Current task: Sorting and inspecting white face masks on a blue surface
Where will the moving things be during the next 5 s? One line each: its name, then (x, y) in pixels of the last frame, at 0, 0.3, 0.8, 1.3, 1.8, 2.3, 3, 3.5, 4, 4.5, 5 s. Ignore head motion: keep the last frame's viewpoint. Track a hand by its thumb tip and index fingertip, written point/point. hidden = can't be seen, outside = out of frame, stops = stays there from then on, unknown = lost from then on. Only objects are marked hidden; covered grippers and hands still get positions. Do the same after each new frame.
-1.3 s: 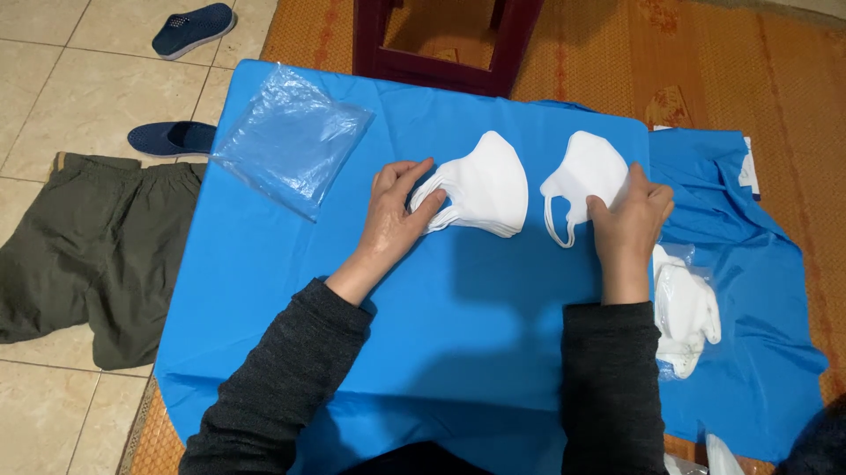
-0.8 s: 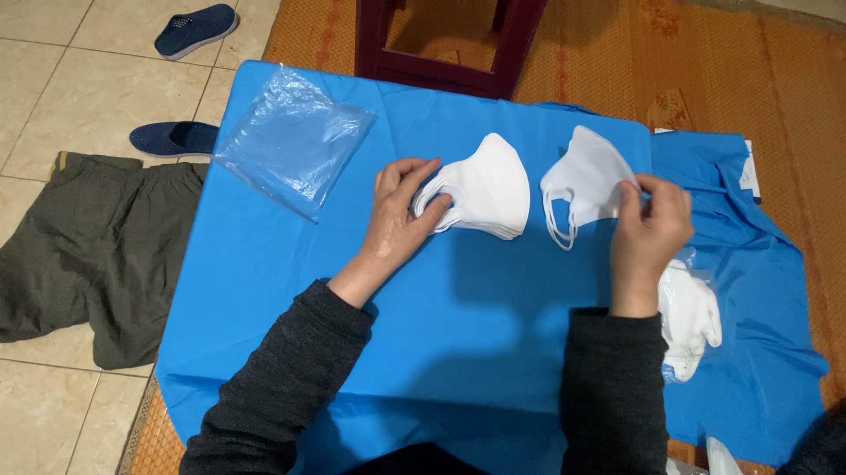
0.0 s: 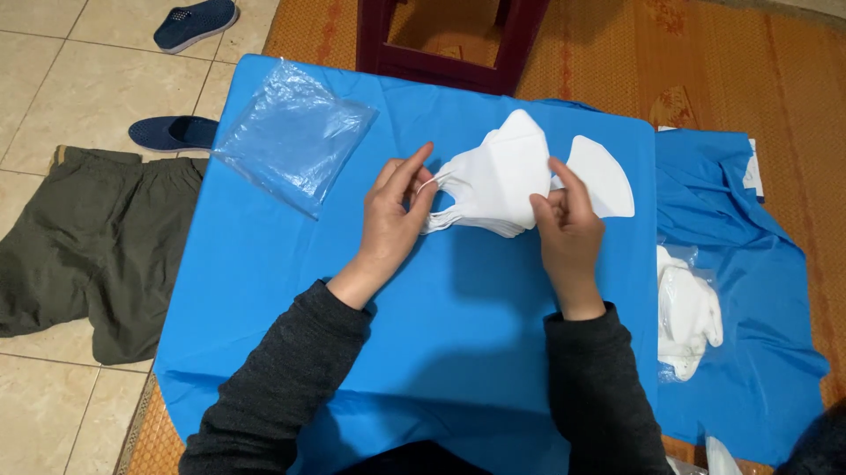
white face mask: (504, 169) (495, 175) (487, 181) (490, 181) (490, 181) (490, 181) hidden hidden hidden hidden hidden
white face mask: (598, 177) (598, 177) (598, 177) (589, 179) (587, 176) (570, 177) (498, 174) (492, 179) hidden hidden hidden
stack of white face masks: (489, 202) (489, 202) (489, 202) (489, 202) (489, 202) (489, 202) (489, 202) (489, 202) (497, 194) (519, 199) (517, 207)
left hand: (433, 187)/(430, 146) (432, 192)/(436, 158) (426, 196)/(437, 170) (439, 189)/(427, 150) (444, 195)/(435, 156) (467, 221)/(448, 146) (434, 192)/(437, 159) (447, 193)/(423, 153) (498, 178)/(461, 162) (498, 215)/(491, 178) (509, 226)/(496, 184)
right hand: (540, 195)/(558, 164) (532, 196)/(536, 170) (526, 198)/(519, 183) (604, 204)/(640, 170) (620, 191)/(622, 184) (600, 198)/(604, 191) (531, 198)/(547, 167) (522, 201)/(545, 168) (520, 203)/(539, 170) (511, 219)/(571, 151) (511, 219)/(537, 161)

